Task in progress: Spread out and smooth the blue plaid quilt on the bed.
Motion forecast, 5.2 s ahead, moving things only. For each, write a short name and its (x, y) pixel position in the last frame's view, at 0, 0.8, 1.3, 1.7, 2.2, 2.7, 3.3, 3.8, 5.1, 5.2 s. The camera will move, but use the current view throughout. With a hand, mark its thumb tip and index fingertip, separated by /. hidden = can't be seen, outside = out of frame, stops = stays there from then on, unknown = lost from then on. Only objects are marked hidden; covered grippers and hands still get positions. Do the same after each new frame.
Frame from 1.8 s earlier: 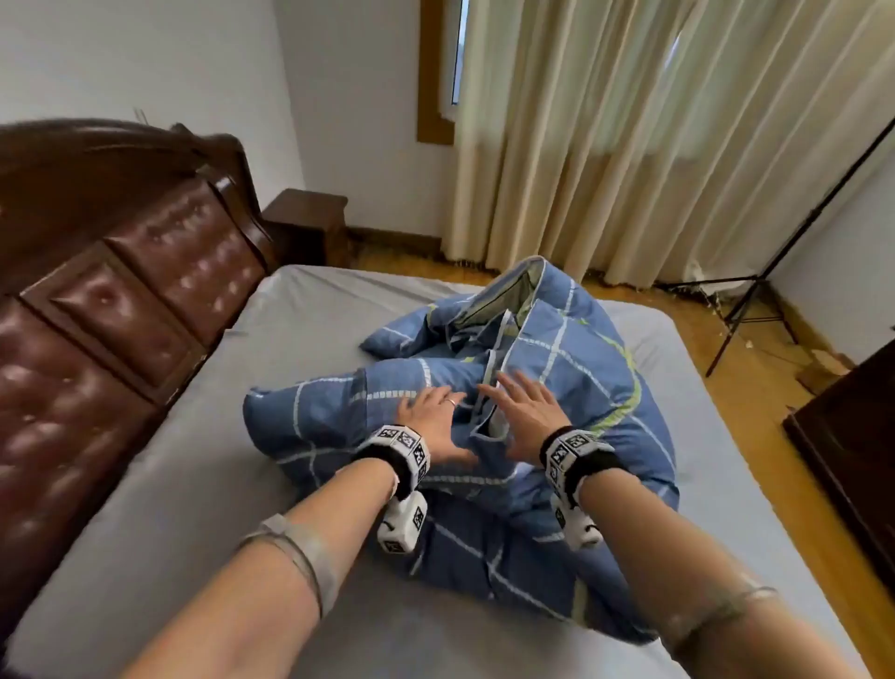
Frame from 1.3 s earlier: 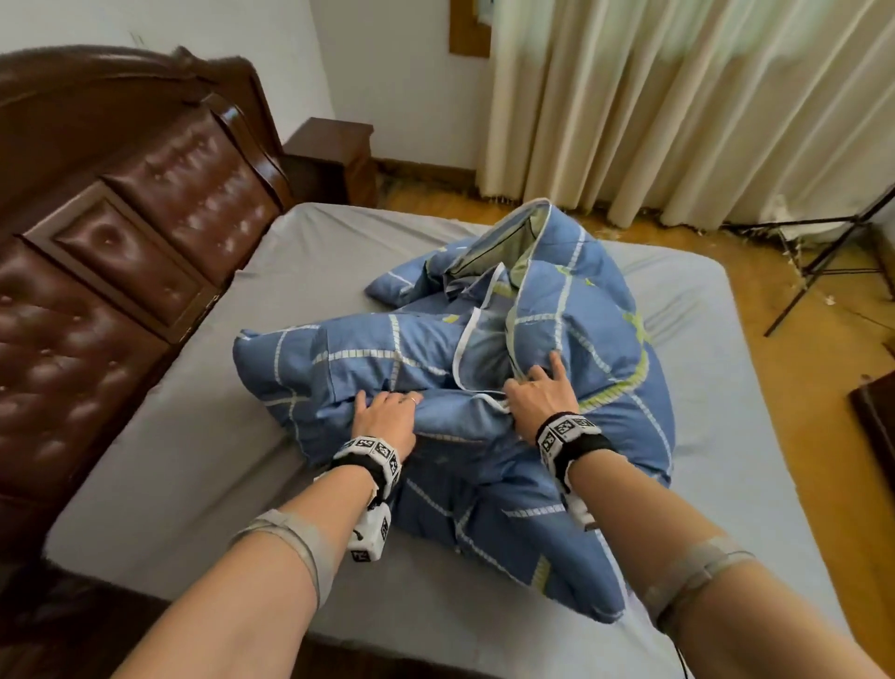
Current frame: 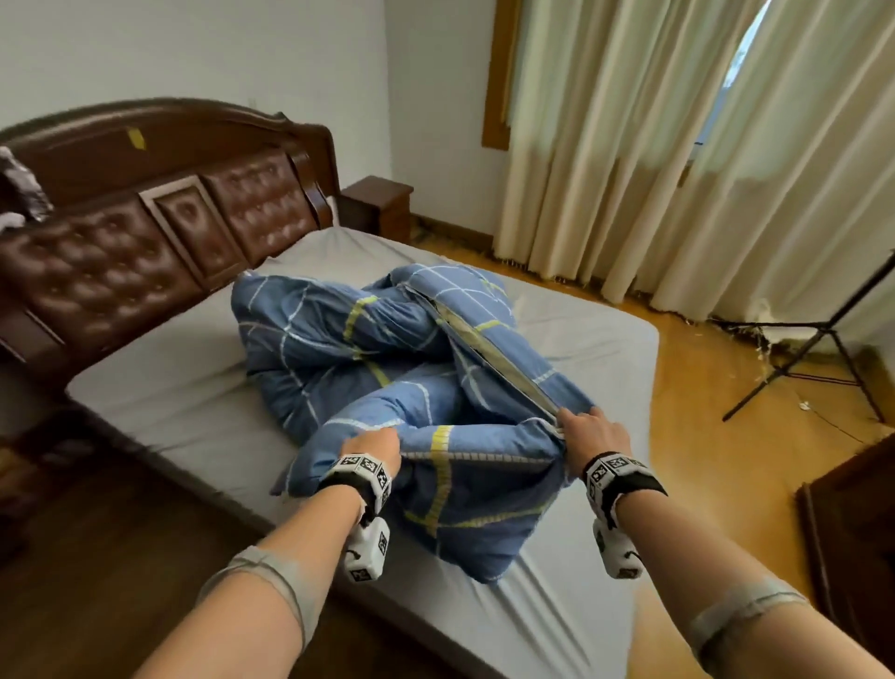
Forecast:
blue plaid quilt: (420, 392) (631, 465) (419, 408) (419, 408) (419, 408) (425, 400) (428, 380) (460, 369) (529, 384) (529, 384)
left hand: (384, 447)/(384, 436) (692, 667)/(654, 652) outside/(659, 677) (673, 474)/(628, 473) (620, 389)/(572, 395) (555, 351)/(502, 386) (588, 331)/(582, 336) (645, 319)/(634, 324) (667, 281)/(644, 289) (660, 282)/(637, 291)
right hand: (572, 442)/(565, 426) (786, 576)/(740, 536) (761, 662)/(703, 613) (734, 461)/(706, 438) (672, 371)/(648, 345) (599, 344)/(575, 327) (577, 311)/(550, 294) (604, 292)/(594, 294) (665, 264)/(645, 260) (657, 265)/(636, 260)

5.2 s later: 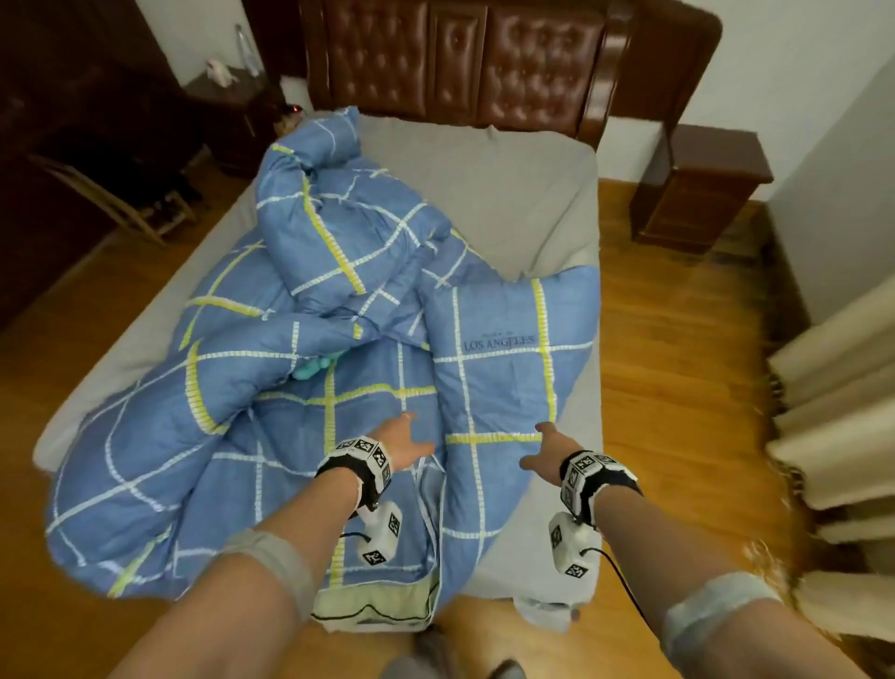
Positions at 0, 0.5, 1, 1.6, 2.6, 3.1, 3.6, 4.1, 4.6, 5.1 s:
blue plaid quilt: (343, 364) (343, 364) (354, 338) (414, 304) (544, 145) (571, 178) (571, 178) (530, 204) (530, 86) (542, 111)
left hand: (433, 444)/(411, 411) (484, 333)/(462, 302) (530, 308)/(512, 264) (588, 299)/(558, 302) (663, 76)/(645, 82) (635, 118)/(613, 121) (591, 134)/(571, 145) (567, 173)/(562, 208) (516, 66)/(518, 77) (528, 72)/(512, 82)
right hand: (521, 458)/(541, 424) (555, 347)/(567, 309) (568, 300)/(553, 282) (635, 265)/(612, 265) (632, 52)/(621, 60) (639, 108)/(620, 105) (614, 127)/(589, 125) (569, 183)/(560, 188) (534, 56)/(526, 58) (534, 78)/(517, 76)

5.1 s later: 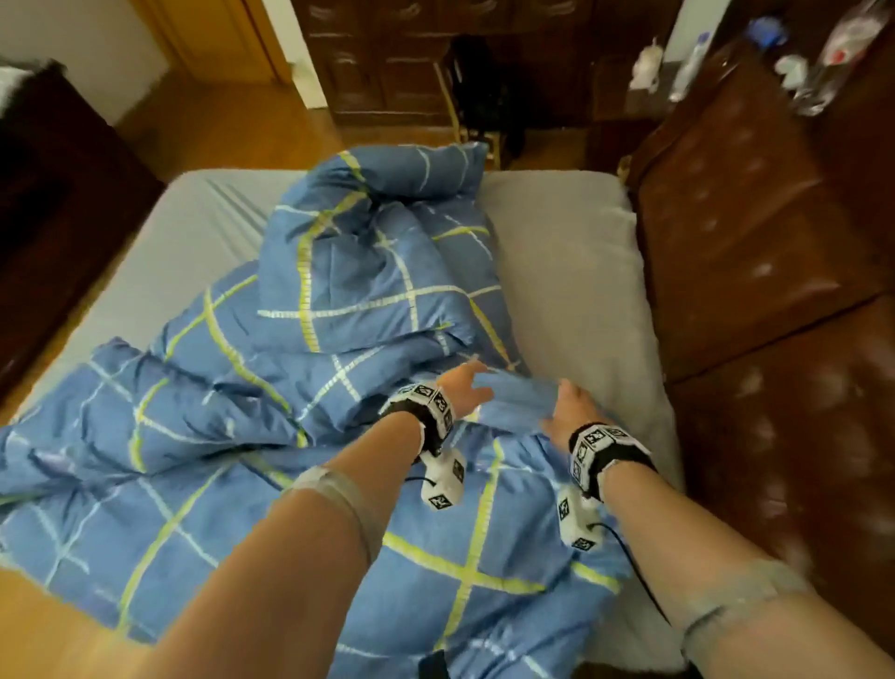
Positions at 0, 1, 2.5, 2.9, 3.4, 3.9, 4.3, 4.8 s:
blue plaid quilt: (329, 420) (461, 380) (461, 380) (461, 380) (461, 380) (89, 407) (48, 381) outside
left hand: (491, 392)/(480, 369) outside outside outside outside (60, 377)/(104, 347) (27, 368)/(90, 335) outside
right hand: (541, 420)/(559, 386) (22, 630)/(75, 574) outside outside outside outside/(37, 452) outside outside

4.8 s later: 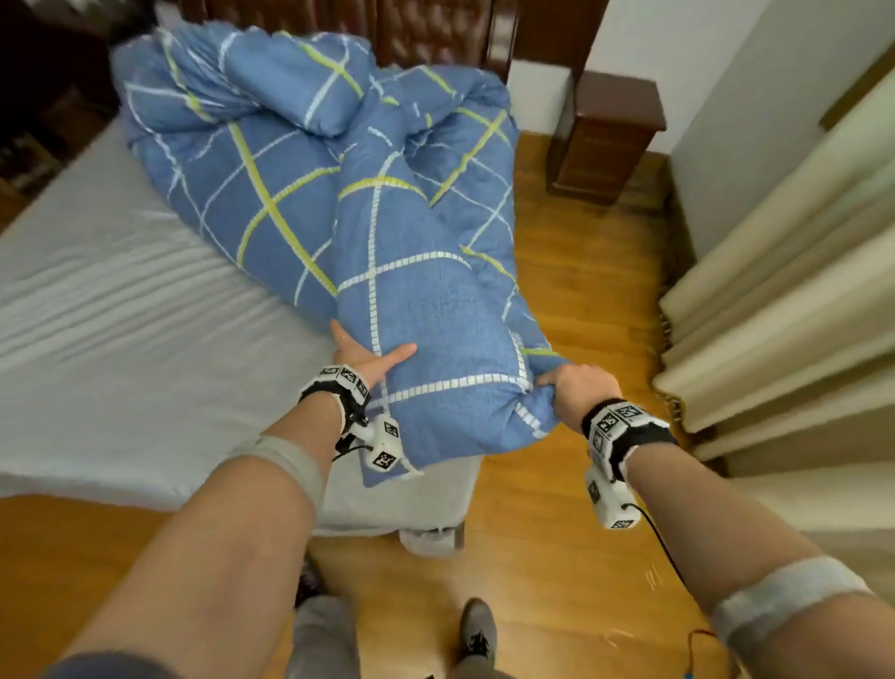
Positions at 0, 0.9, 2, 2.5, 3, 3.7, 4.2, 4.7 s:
blue plaid quilt: (378, 217) (376, 241) (376, 241) (380, 229) (362, 188) (283, 210) (168, 235) (91, 194)
left hand: (415, 347)/(342, 327) (314, 356)/(315, 343) (436, 206)/(425, 192) (400, 205)/(388, 185) (308, 164)/(302, 107) (138, 290)/(151, 238) (38, 286)/(74, 243) (33, 232)/(70, 202)
right hand: (553, 394)/(541, 400) (428, 408)/(428, 381) (465, 213)/(477, 212) (444, 222)/(448, 223) (372, 200)/(371, 194) (218, 343)/(211, 332) (152, 379)/(189, 367) (147, 306)/(215, 285)

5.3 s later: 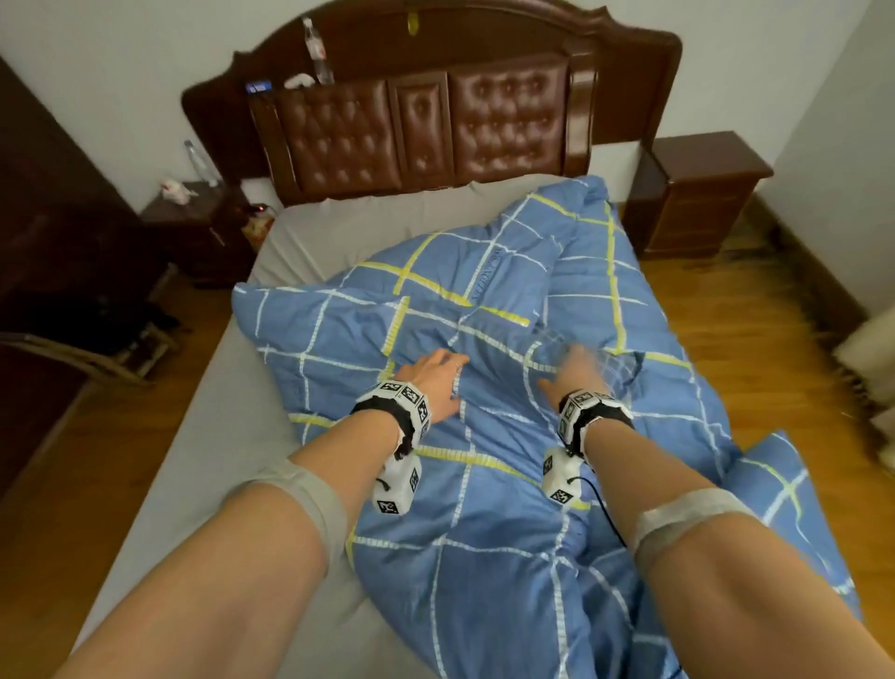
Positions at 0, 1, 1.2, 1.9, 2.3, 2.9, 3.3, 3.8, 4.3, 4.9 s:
blue plaid quilt: (517, 399) (198, 560) (3, 666) outside outside (432, 439) (432, 439) (432, 439) (432, 439) (511, 521)
left hand: (456, 400)/(465, 356) (149, 488)/(165, 461) outside outside outside outside outside outside (541, 675)/(536, 632) outside/(610, 656)
right hand: (545, 378)/(569, 353) (259, 569)/(328, 553) outside/(147, 655) outside outside outside outside outside outside outside

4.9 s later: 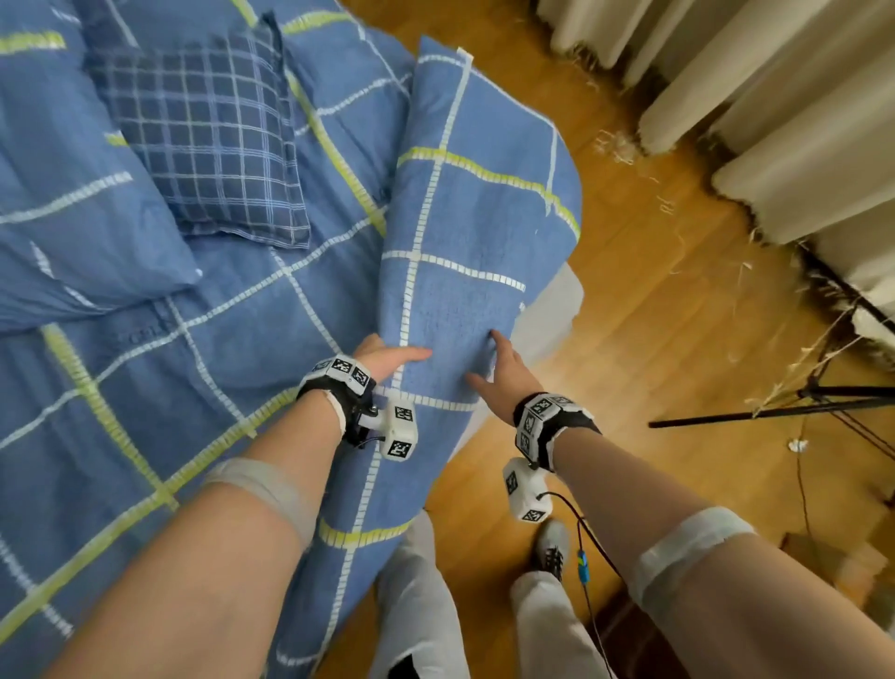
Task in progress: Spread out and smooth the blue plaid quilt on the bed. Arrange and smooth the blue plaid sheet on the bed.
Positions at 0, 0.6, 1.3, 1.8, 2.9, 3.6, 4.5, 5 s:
blue plaid quilt: (224, 315) (359, 480) (153, 340) (153, 340) (153, 340) (153, 340) (153, 340) (70, 313)
left hand: (434, 352)/(406, 348) (697, 497)/(719, 448) outside unknown
right hand: (469, 374)/(496, 331) (784, 413)/(790, 356) outside outside outside outside outside outside

